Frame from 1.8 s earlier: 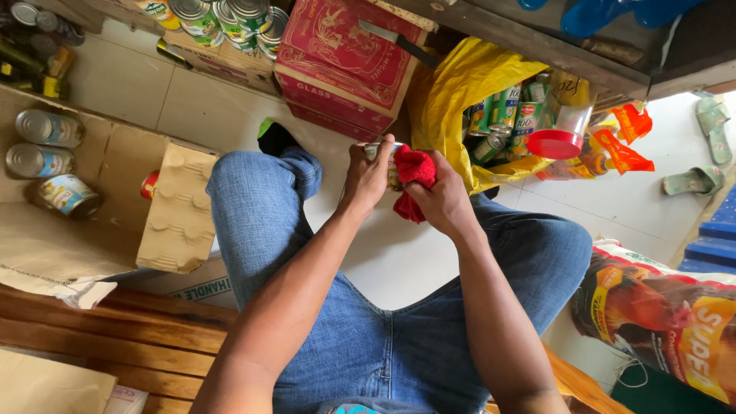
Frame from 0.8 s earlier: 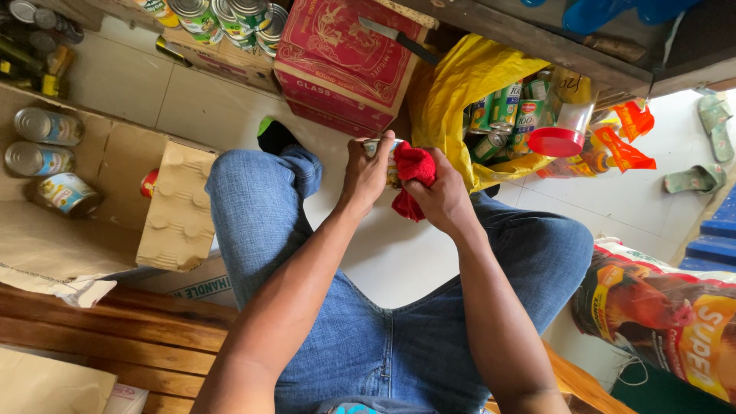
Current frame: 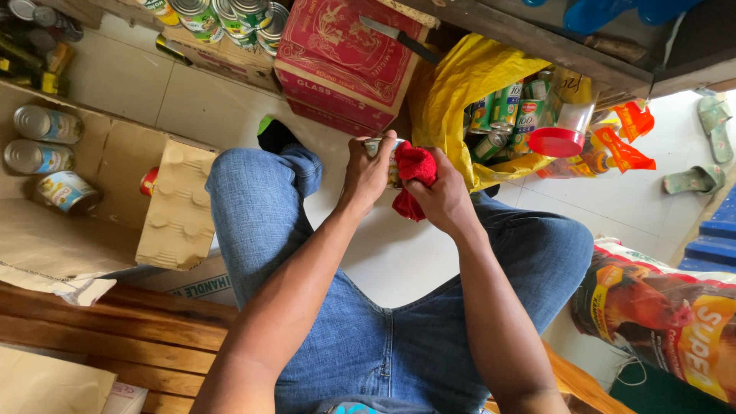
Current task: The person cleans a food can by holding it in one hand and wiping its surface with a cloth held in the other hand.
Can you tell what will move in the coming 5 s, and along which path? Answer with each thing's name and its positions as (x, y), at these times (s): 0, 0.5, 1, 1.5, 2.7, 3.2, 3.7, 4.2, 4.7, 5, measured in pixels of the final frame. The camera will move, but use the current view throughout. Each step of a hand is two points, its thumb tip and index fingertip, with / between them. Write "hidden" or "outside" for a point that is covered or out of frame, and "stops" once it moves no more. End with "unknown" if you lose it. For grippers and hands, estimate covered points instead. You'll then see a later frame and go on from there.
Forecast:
food can with blue and white label: (388, 161) (387, 161) (387, 161) (388, 161) (388, 162) (388, 163) (388, 162) (389, 165) (406, 132) (440, 129)
red cloth: (415, 174) (415, 174) (415, 174) (415, 174) (414, 175) (414, 175) (415, 175) (416, 177) (434, 139) (476, 125)
left hand: (391, 132)/(376, 141) (391, 132)/(374, 139) (393, 134)/(374, 142) (393, 133)/(373, 142) (394, 134)/(372, 142) (395, 135)/(372, 142) (396, 135)/(373, 142) (396, 136)/(376, 145) (405, 98)/(413, 122) (434, 91)/(437, 103)
right hand: (407, 182)/(415, 158) (408, 182)/(416, 161) (408, 182)/(417, 161) (408, 183)/(417, 159) (407, 182)/(416, 162) (406, 182)/(416, 161) (406, 182)/(416, 159) (409, 184)/(418, 161) (427, 147)/(429, 125) (465, 124)/(475, 109)

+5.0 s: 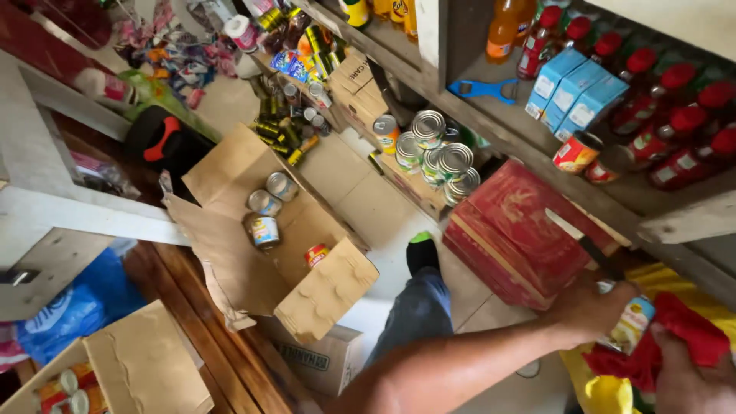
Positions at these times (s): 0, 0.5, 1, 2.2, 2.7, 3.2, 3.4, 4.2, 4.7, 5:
food can with blue and white label: (627, 323) (595, 319) (584, 311) (555, 281) (563, 298) (581, 305) (579, 285) (561, 296) (560, 294) (571, 305)
red cloth: (673, 339) (643, 330) (623, 328) (585, 317) (610, 318) (621, 323) (589, 327) (599, 323) (575, 324) (608, 323)
left hand: (635, 288)/(632, 297) (600, 285)/(598, 297) (595, 270)/(587, 280) (551, 253)/(566, 272) (561, 260)/(572, 283) (581, 263)/(578, 272) (568, 249)/(574, 259) (557, 267)/(563, 289) (560, 259)/(561, 268) (575, 267)/(575, 284)
right hand: (658, 331)/(677, 322) (629, 345)/(641, 332) (613, 322)/(640, 296) (572, 319)/(598, 286) (597, 317)/(605, 287) (607, 327)/(619, 296) (577, 339)/(588, 306) (573, 332)/(594, 302) (552, 332)/(579, 301) (588, 326)/(614, 299)

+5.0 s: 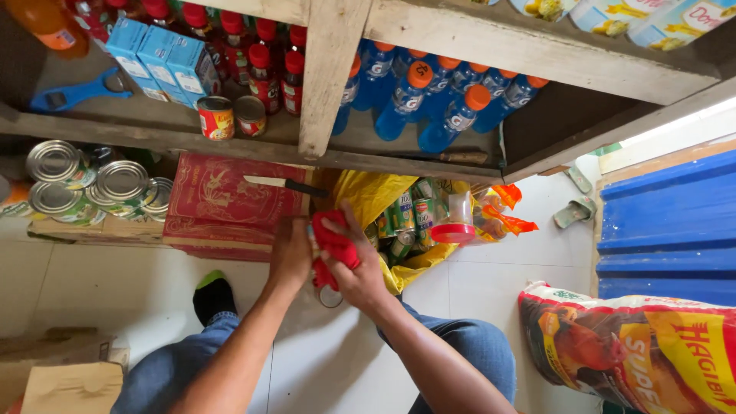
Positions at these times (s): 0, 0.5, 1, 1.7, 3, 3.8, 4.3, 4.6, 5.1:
food can with blue and white label: (316, 241) (321, 237) (322, 238) (307, 222) (310, 224) (329, 231) (325, 241) (307, 218) (315, 217)
red cloth: (332, 245) (341, 244) (340, 244) (320, 262) (331, 248) (362, 232) (355, 235) (340, 248) (348, 246)
left hand: (294, 214)/(309, 222) (288, 206)/(296, 203) (290, 203)/(305, 197) (269, 193)/(284, 192) (267, 191)/(299, 187) (348, 212)/(344, 217) (324, 217)/(334, 219) (302, 198)/(312, 200) (309, 195)/(321, 203)
right hand: (324, 258)/(323, 224) (330, 256)/(332, 219) (330, 257)/(329, 224) (308, 283)/(304, 249) (326, 261)/(320, 238) (355, 234)/(354, 213) (344, 235)/(343, 220) (335, 247)/(333, 235) (343, 244)/(340, 229)

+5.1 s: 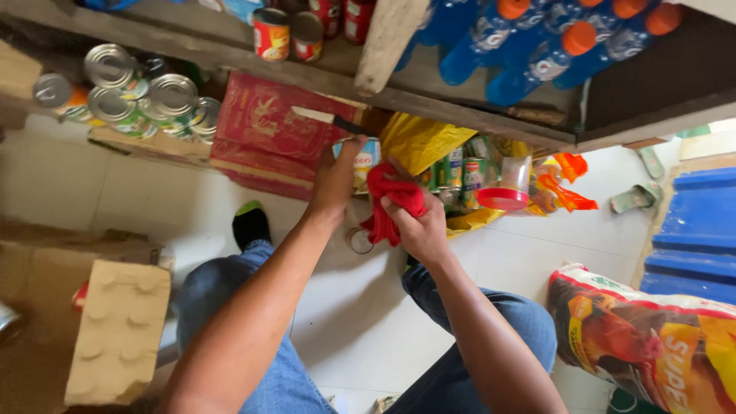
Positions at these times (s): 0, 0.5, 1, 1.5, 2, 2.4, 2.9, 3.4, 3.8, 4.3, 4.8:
food can with blue and white label: (360, 164) (374, 160) (366, 173) (370, 179) (368, 181) (365, 183) (362, 185) (361, 186) (350, 169) (369, 177) (370, 175)
red cloth: (392, 200) (410, 187) (401, 174) (405, 177) (398, 180) (392, 183) (385, 186) (380, 192) (372, 200) (406, 176) (410, 182)
left hand: (358, 140)/(368, 150) (371, 129)/(371, 131) (353, 133)/(353, 152) (334, 133)/(363, 144) (335, 138)/(342, 154) (323, 141)/(330, 142) (327, 144)/(328, 140) (323, 144)/(331, 151) (302, 132)/(318, 137) (370, 149)/(378, 155) (353, 144)/(370, 153)
right hand: (388, 198)/(386, 180) (404, 182)/(402, 170) (403, 172)/(398, 162) (405, 172)/(402, 166) (391, 176)/(389, 169) (381, 185)/(384, 173) (372, 191)/(377, 174) (369, 198)/(371, 180) (365, 208)/(364, 190) (397, 170)/(396, 159) (398, 179)/(398, 171)

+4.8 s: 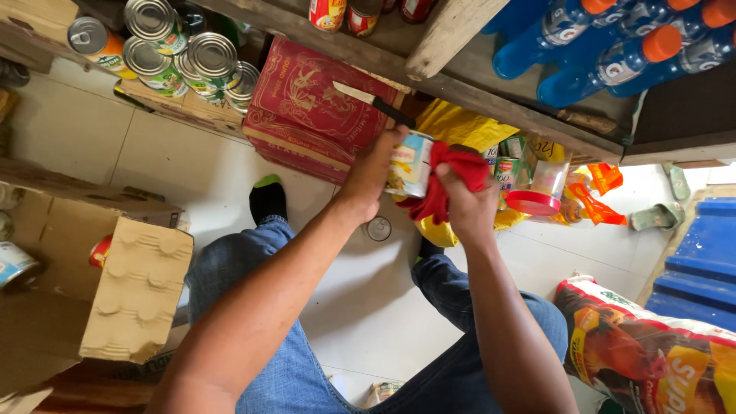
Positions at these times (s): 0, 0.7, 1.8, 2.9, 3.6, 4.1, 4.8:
red cloth: (450, 177) (443, 181) (444, 182) (441, 178) (463, 169) (418, 193) (446, 175)
right hand: (438, 172)/(438, 164) (434, 177)/(438, 167) (436, 176)/(435, 168) (431, 172)/(437, 162) (494, 146)/(481, 135) (408, 195)/(410, 181) (435, 171)/(438, 159)

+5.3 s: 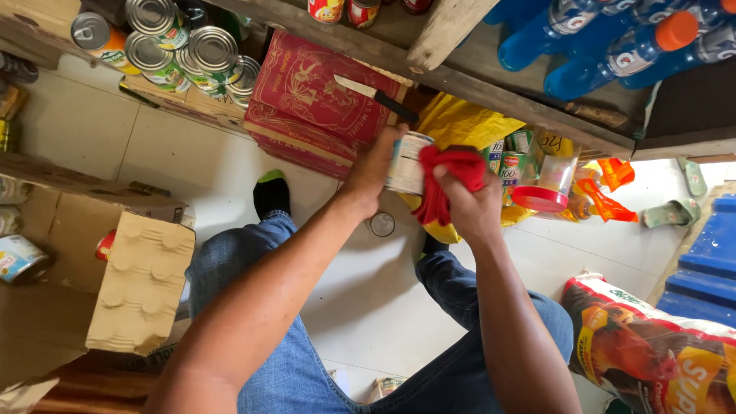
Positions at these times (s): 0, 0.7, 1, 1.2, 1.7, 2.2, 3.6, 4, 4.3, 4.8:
red cloth: (447, 177) (451, 173) (427, 196) (432, 191) (435, 181) (444, 173) (429, 190) (455, 169) (440, 180) (450, 170)
left hand: (397, 126)/(415, 143) (410, 134)/(422, 154) (397, 127)/(406, 141) (400, 129)/(408, 147) (407, 129)/(418, 146) (413, 135)/(422, 147) (379, 114)/(400, 130) (411, 129)/(421, 138) (397, 123)/(422, 147) (420, 140)/(424, 149)
right hand: (436, 173)/(436, 163) (440, 165)/(443, 156) (415, 194)/(416, 178) (418, 189)/(421, 177) (427, 174)/(432, 163) (434, 166)/(438, 156) (417, 184)/(418, 171) (446, 155)/(449, 150) (434, 171)/(437, 161) (444, 161)/(444, 152)

